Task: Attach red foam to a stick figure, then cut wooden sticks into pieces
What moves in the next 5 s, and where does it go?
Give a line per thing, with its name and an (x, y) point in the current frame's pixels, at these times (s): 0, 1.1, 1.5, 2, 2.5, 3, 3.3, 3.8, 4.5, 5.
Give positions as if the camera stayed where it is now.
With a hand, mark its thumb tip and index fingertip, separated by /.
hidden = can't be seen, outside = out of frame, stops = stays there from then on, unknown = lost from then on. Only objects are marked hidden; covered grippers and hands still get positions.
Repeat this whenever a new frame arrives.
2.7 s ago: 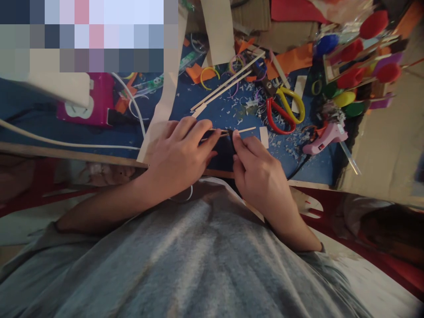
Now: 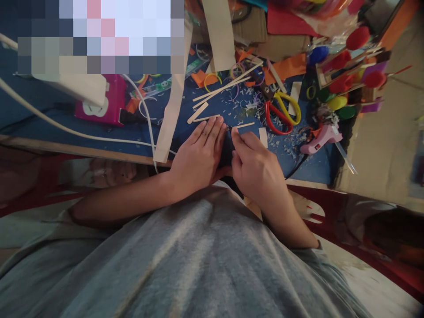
red and black utility knife: (232, 143) (232, 142) (230, 141) (249, 147) (275, 143) (275, 146) (272, 144) (279, 148) stops
thin wooden stick: (229, 128) (229, 126) (228, 124) (228, 126) (229, 124) (237, 127) (245, 139) (246, 150) (235, 161) (236, 165)
left hand: (230, 166)/(225, 125) (230, 164)/(225, 124) (228, 163)/(224, 122) (231, 168)/(223, 122) (218, 131)/(221, 128) (223, 127)/(224, 130) (230, 136)/(234, 142) (242, 148)/(237, 151) (226, 163)/(213, 172) (227, 167)/(214, 176)
right hand: (236, 152)/(226, 129) (237, 150)/(227, 129) (234, 147)/(227, 125) (247, 148)/(235, 124) (269, 146)/(266, 121) (278, 134)/(274, 117) (258, 142)/(246, 142) (251, 151)/(241, 156) (236, 164)/(234, 169) (238, 169)/(238, 178)

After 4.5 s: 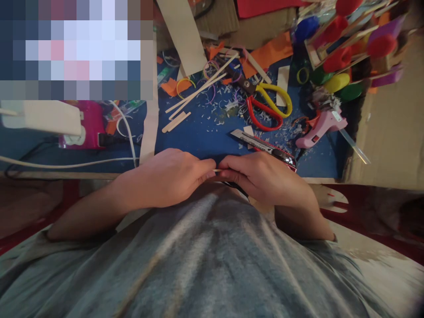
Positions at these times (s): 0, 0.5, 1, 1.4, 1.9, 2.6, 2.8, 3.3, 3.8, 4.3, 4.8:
thin wooden stick: (218, 170) (217, 175) (216, 176) (216, 176) (215, 178) (216, 185) (216, 182) (219, 175) (218, 171) (215, 181) (214, 183)
left hand: (208, 173)/(197, 183) (208, 179)/(195, 189) (207, 179)/(195, 189) (207, 180)/(195, 189) (206, 182)/(195, 190) (204, 187)/(198, 198) (206, 186)/(194, 196) (206, 179)/(200, 190) (206, 173)/(204, 176) (209, 184)/(193, 199) (215, 186)/(193, 200)
right hand: (218, 174)/(218, 178) (216, 181)/(222, 188) (216, 183)/(221, 187) (216, 183)/(221, 186) (217, 186)/(221, 189) (216, 194)/(221, 198) (215, 189)/(220, 194) (216, 179)/(222, 184) (220, 174)/(223, 181) (218, 186)/(220, 191) (218, 188)/(218, 189)

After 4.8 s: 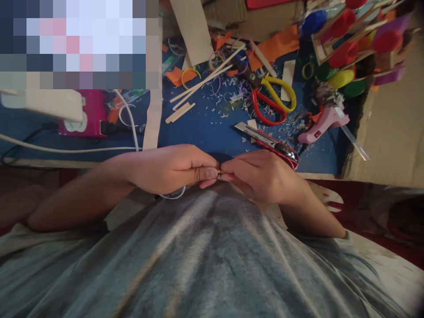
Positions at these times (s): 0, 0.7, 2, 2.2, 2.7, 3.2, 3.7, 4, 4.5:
thin wooden stick: (218, 172) (200, 134) (171, 126) (165, 131) (172, 138) (172, 139) (180, 140) (178, 138) (180, 136)
thin wooden stick piece: hidden (227, 153) (176, 134) (170, 137) (174, 139) (179, 138) (183, 139) (182, 138) (184, 135)
short thin wooden stick: (184, 113) (184, 113) (184, 113) (186, 110) (200, 122) (193, 135) (186, 139) stops
left hand: (219, 176)/(197, 188) (195, 133)/(207, 133) (181, 134)/(179, 113) (177, 138)/(173, 117) (175, 139)/(178, 125) (174, 157)/(180, 124) (179, 152)/(183, 136) (181, 150)/(187, 131) (180, 148)/(186, 119)
right hand: (223, 176)/(222, 180) (226, 154)/(219, 156) (197, 146)/(183, 121) (189, 149)/(173, 120) (196, 141)/(187, 115) (194, 146)/(183, 117) (188, 150)/(177, 121) (192, 150)/(180, 120) (193, 148)/(182, 119)

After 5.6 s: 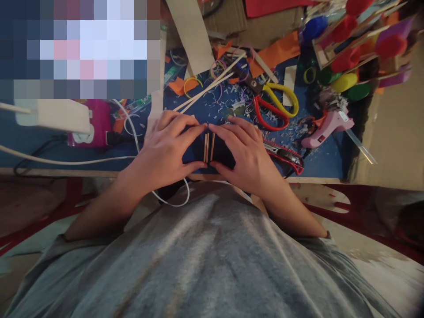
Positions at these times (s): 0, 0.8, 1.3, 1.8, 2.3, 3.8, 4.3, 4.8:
left hand: (200, 159)/(209, 131) (201, 160)/(209, 137) (202, 161)/(211, 137) (203, 161)/(212, 140) (199, 161)/(207, 139) (200, 159)/(208, 136) (202, 160)/(210, 138) (198, 162)/(210, 133)

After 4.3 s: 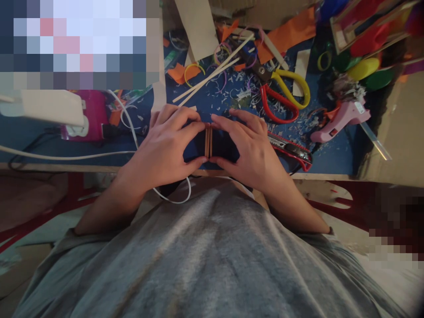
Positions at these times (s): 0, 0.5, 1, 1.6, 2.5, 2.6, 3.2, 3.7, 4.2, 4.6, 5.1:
red and black utility knife: (286, 147) (286, 147) (274, 140) (282, 138) (256, 147) (255, 148) (246, 159) (247, 162) (243, 163) (242, 165) (236, 167)
thin wooden stick: (206, 143) (205, 143) (207, 146) (212, 150) (212, 140) (215, 140) (217, 141) stops
short thin wooden stick: (211, 142) (212, 142) (211, 146) (208, 139) (204, 128) stops
left hand: (204, 155)/(212, 131) (200, 156)/(213, 125) (204, 147)/(215, 155) (214, 145)/(209, 150) (207, 142)/(206, 144) (209, 142)/(208, 146) (208, 146)/(213, 147) (210, 148)/(218, 145) (212, 147)/(215, 149) stops
right hand: (212, 157)/(207, 118) (217, 157)/(212, 119) (268, 144)/(262, 129) (274, 140)/(273, 132) (250, 152)/(238, 119) (249, 153)/(238, 120) (242, 163)/(228, 139) (243, 166)/(231, 141) (240, 167)/(225, 143) (239, 167)/(225, 143) (235, 169)/(221, 143)

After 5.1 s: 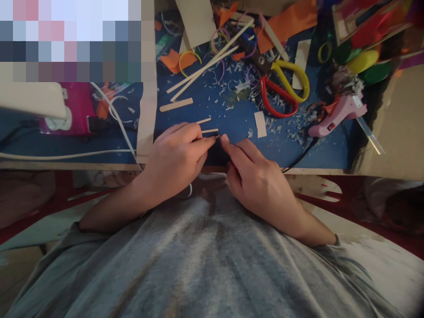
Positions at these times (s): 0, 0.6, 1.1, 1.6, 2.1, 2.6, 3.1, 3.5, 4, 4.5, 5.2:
red and black utility knife: (235, 163) (237, 158) (242, 161) (238, 160) (239, 158) (243, 161) (240, 162) (236, 162) (241, 159) (235, 162) (265, 128)
thin wooden stick: (215, 138) (215, 137) (216, 137) (215, 136) (215, 138) (217, 138) (217, 138) (215, 139) (214, 137) (215, 137) (205, 139)
left hand: (209, 142)/(212, 146) (208, 144)/(212, 146) (208, 143)/(211, 142) (208, 143)/(213, 142) (207, 144)/(212, 143) (209, 145)/(212, 144) (207, 145)/(212, 147) (207, 145)/(213, 144) (204, 142)/(211, 140) (203, 143)/(212, 141) (190, 129)/(200, 123)
right hand: (233, 164)/(218, 137) (234, 159)/(221, 134) (237, 161)/(225, 138) (235, 161)/(221, 136) (238, 159)/(224, 135) (239, 165)/(226, 140) (236, 164)/(221, 141) (233, 163)/(219, 140) (237, 162)/(225, 139) (232, 164)/(218, 141) (258, 130)/(249, 110)

